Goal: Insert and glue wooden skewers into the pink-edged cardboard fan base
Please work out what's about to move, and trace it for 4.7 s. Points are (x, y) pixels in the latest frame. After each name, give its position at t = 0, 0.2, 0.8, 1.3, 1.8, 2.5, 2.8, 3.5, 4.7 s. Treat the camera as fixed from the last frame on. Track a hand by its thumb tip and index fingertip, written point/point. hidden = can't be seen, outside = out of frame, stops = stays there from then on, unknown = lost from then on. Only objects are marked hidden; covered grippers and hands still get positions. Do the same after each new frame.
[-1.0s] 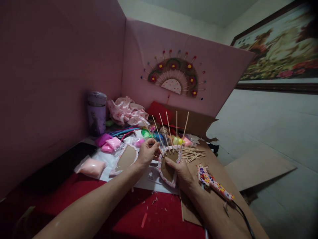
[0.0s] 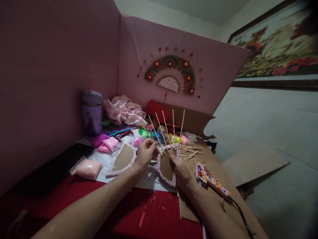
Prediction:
thin wooden skewer: (148, 132) (148, 133) (153, 136) (154, 135) (154, 138) stops
left hand: (160, 141)/(154, 146) (160, 140)/(155, 146) (166, 147)/(162, 149) (167, 147)/(160, 148) (169, 149)/(161, 150) (169, 149)/(161, 150) (166, 148)/(159, 149) stops
right hand: (168, 150)/(164, 153) (169, 151)/(165, 153) (171, 149)/(167, 152) (172, 148)/(168, 150) (171, 148)/(168, 150) (171, 151)/(168, 150) (170, 152)/(173, 147) stops

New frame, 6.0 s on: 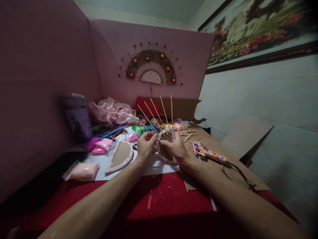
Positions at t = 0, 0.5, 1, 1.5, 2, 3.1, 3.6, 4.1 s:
pink-edged cardboard fan base with skewers: (166, 147) (163, 141) (154, 135) (158, 137) stops
thin wooden skewer: (144, 127) (141, 123) (132, 123) (136, 122) stops
left hand: (160, 133)/(156, 136) (156, 129)/(153, 132) (146, 128)/(144, 130) (151, 131)/(148, 132) stops
right hand: (160, 139)/(167, 133) (157, 135)/(165, 129) (148, 131)/(155, 125) (152, 134)/(159, 129) stops

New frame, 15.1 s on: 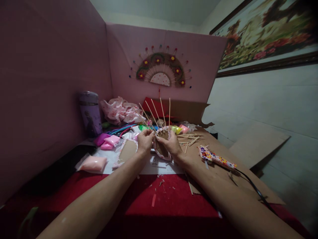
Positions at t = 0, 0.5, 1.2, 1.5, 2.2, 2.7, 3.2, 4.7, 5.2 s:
thin wooden skewer: (145, 124) (144, 126) (144, 127) (144, 126) (143, 126) (144, 125) (143, 124) (144, 113) (145, 120)
left hand: (157, 132)/(154, 135) (157, 134)/(154, 135) (156, 135)/(154, 135) (157, 135)/(154, 135) (159, 134)/(154, 135) (159, 132)/(154, 133) (160, 131)/(154, 133) (157, 125)/(156, 132) (159, 128)/(155, 131)

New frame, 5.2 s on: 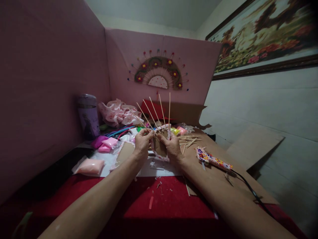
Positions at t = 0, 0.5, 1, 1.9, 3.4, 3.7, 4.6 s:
thin wooden skewer: (143, 123) (143, 124) (143, 123) (143, 124) (142, 121) (142, 117) (147, 115)
left hand: (157, 131)/(153, 133) (158, 130)/(151, 133) (158, 130)/(152, 132) (159, 131)/(153, 132) (157, 129)/(154, 131) (158, 134)/(156, 132) (161, 139)/(159, 135)

